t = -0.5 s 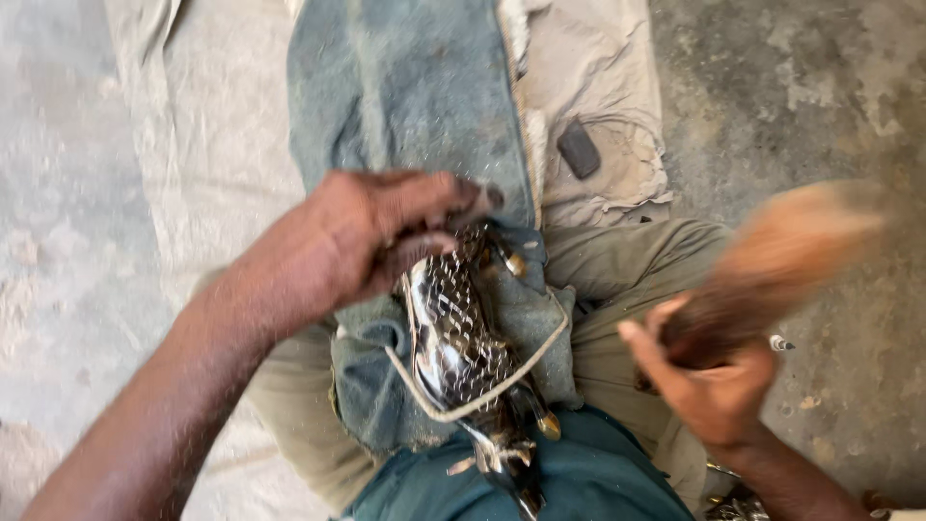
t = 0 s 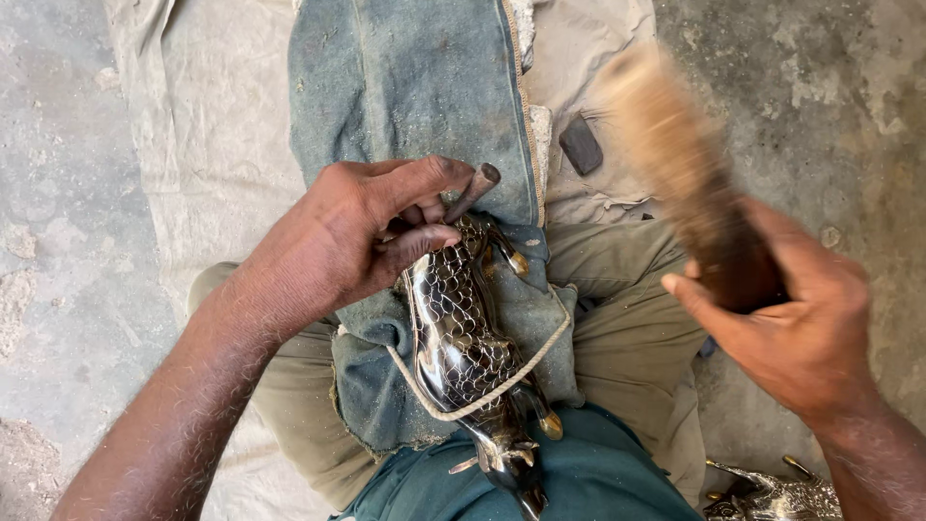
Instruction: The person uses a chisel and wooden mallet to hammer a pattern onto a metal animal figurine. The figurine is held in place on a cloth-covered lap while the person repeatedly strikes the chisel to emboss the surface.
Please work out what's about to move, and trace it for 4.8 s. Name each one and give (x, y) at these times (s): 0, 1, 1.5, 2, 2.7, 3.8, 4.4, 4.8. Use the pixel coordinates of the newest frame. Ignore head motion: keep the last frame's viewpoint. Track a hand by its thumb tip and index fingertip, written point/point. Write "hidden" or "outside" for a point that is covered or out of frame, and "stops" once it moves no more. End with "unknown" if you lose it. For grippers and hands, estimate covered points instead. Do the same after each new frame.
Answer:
small metal chisel: (472, 192) (457, 211) (233, 255) (279, 361) (294, 355) (404, 262) (439, 249) (448, 256)
wooden stick mallet: (692, 185) (699, 131) (764, 369) (652, 339) (643, 310) (723, 360) (628, 257) (609, 244)
left hand: (456, 238)/(470, 186) (448, 257)/(457, 205) (283, 265)/(239, 261) (313, 350)/(289, 360) (344, 358)/(315, 347) (426, 300)/(419, 274) (438, 290)/(439, 239) (445, 294)/(449, 247)
right hand: (675, 280)/(698, 232) (687, 246)/(715, 191) (629, 363)/(666, 315) (559, 340)/(582, 309) (568, 319)/(583, 298) (568, 371)/(593, 331) (585, 338)/(590, 297) (589, 323)/(590, 281)

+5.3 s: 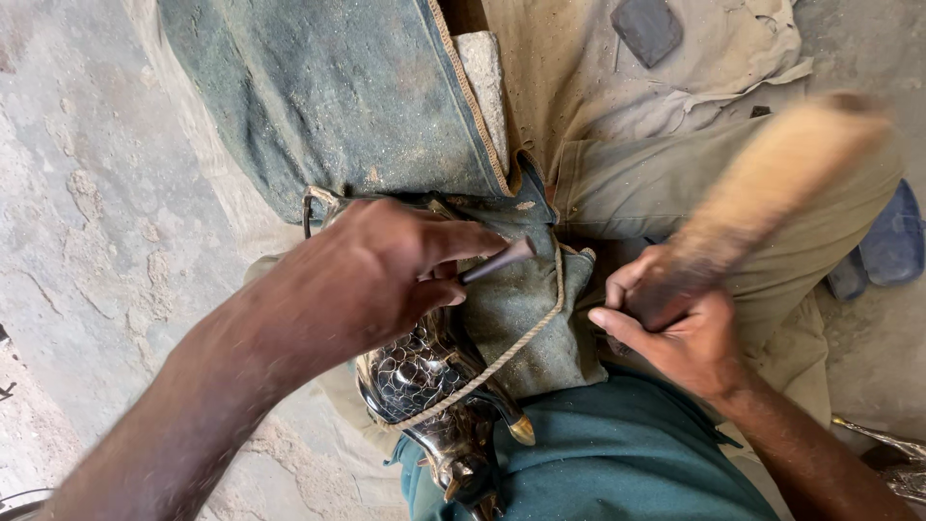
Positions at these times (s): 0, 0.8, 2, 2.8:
small metal chisel: (496, 262) (508, 306) (427, 226) (386, 229)
wooden stick mallet: (745, 217) (753, 301) (582, 173) (471, 102)
left hand: (461, 281)/(502, 253) (459, 305)/(532, 293) (422, 271)/(426, 222) (415, 281)/(382, 239)
right hand: (597, 321)/(616, 303) (609, 291)/(635, 276) (656, 271)/(655, 215) (616, 168)/(572, 96)

